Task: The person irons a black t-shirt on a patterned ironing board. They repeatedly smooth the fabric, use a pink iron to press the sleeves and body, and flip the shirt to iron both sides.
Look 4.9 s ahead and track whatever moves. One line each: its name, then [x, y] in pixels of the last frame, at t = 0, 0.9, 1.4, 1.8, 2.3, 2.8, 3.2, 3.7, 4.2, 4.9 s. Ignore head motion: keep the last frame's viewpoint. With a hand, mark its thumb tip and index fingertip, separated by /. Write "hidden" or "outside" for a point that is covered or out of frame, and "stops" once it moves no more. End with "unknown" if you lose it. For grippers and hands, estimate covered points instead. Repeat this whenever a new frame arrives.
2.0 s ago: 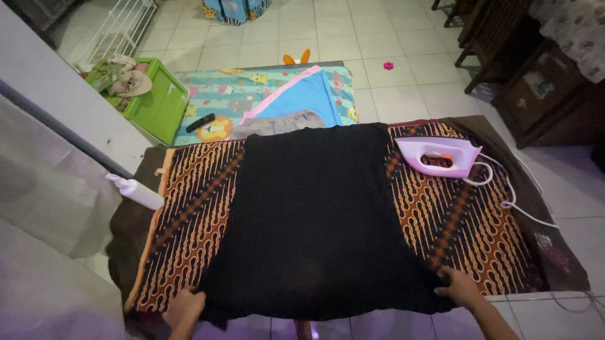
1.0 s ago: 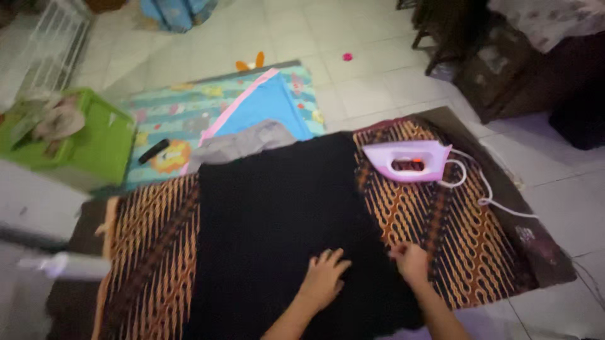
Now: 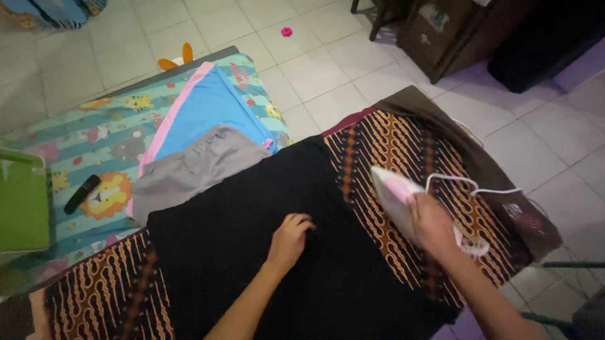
pink and white iron: [408, 208] [363, 266] [346, 238] [341, 254] [316, 222] [261, 294] outside [185, 297] [215, 268] [339, 207]
left hand: [301, 231]/[311, 226] [331, 196]/[336, 190] [333, 166]/[338, 160] [261, 251]/[259, 234] [198, 288]/[172, 283] [186, 284]/[179, 284] [191, 262]/[174, 259] [163, 246]/[159, 230] [150, 295]/[154, 280] [233, 280]/[229, 257]
right hand: [408, 201]/[409, 206] [355, 268]/[369, 262] [346, 241]/[360, 232] [341, 247]/[354, 235] [305, 213]/[319, 205] [266, 297]/[267, 275] outside/[247, 339] [197, 291]/[211, 273] [222, 260]/[238, 242] [338, 194]/[353, 185]

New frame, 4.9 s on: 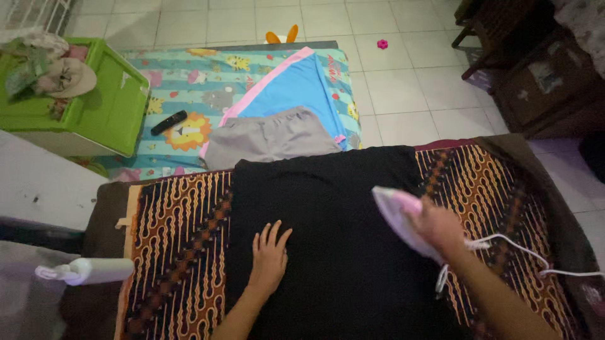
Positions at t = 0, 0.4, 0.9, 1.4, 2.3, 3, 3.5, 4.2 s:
black t-shirt: [336, 260] [336, 260] [336, 260] [338, 274] [331, 300] [331, 283] [330, 279] [336, 272]
pink and white iron: [411, 222] [485, 184] [476, 203] [476, 203] [476, 203] [476, 203] [476, 203] [456, 198]
left hand: [285, 250]/[288, 228] [293, 247]/[293, 225] [286, 268]/[289, 240] [238, 288]/[209, 277] outside/[209, 339] [236, 284]/[219, 287] [230, 230]/[216, 224] [301, 264]/[300, 240]
right hand: [406, 211]/[421, 209] [460, 192]/[462, 177] [406, 233]/[398, 216] [409, 252]/[427, 242] [431, 325]/[434, 314] [417, 235]/[412, 216] [414, 190]/[409, 185] [457, 204]/[462, 191]

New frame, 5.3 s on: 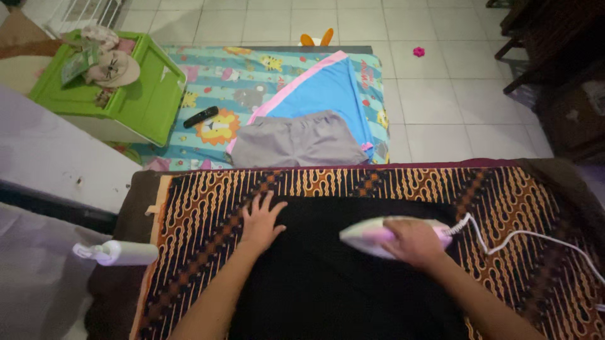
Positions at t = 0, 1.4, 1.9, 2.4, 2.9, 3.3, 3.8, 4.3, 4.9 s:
pink and white iron: [392, 238] [286, 220] [293, 217] [297, 253] [307, 211] [286, 280] [274, 206] [359, 276] [434, 267]
left hand: [283, 229]/[284, 201] [234, 230]/[236, 235] [256, 197]/[249, 189] [254, 200]/[247, 189] [253, 280]/[235, 259] [243, 314]/[227, 290] [233, 278]/[227, 270] [273, 255]/[277, 237] [329, 241]/[331, 218]
right hand: [382, 243]/[385, 222] [277, 223]/[285, 206] [282, 222]/[290, 206] [292, 264]/[292, 243] [294, 208]/[306, 191] [275, 286]/[281, 265] [258, 198]/[271, 181] [343, 272]/[352, 252] [419, 264]/[426, 242]

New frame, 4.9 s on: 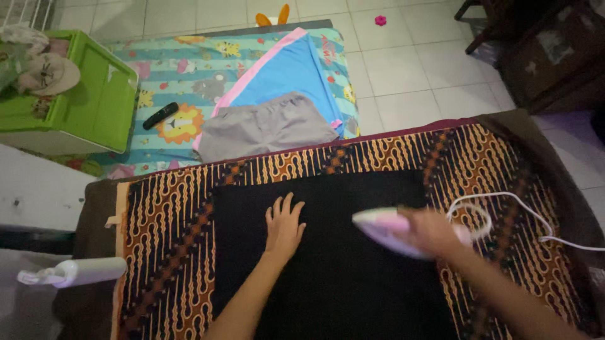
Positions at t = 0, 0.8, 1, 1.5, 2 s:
pink and white iron: [406, 232] [405, 255] [397, 232] [326, 256] [268, 312]
left hand: [304, 224]/[302, 201] [310, 290]/[303, 252] [257, 294]/[220, 278] outside outside
right hand: [393, 232]/[398, 209] [391, 256]/[396, 232] [385, 230]/[395, 214] [308, 247]/[325, 234] [245, 317]/[260, 292]

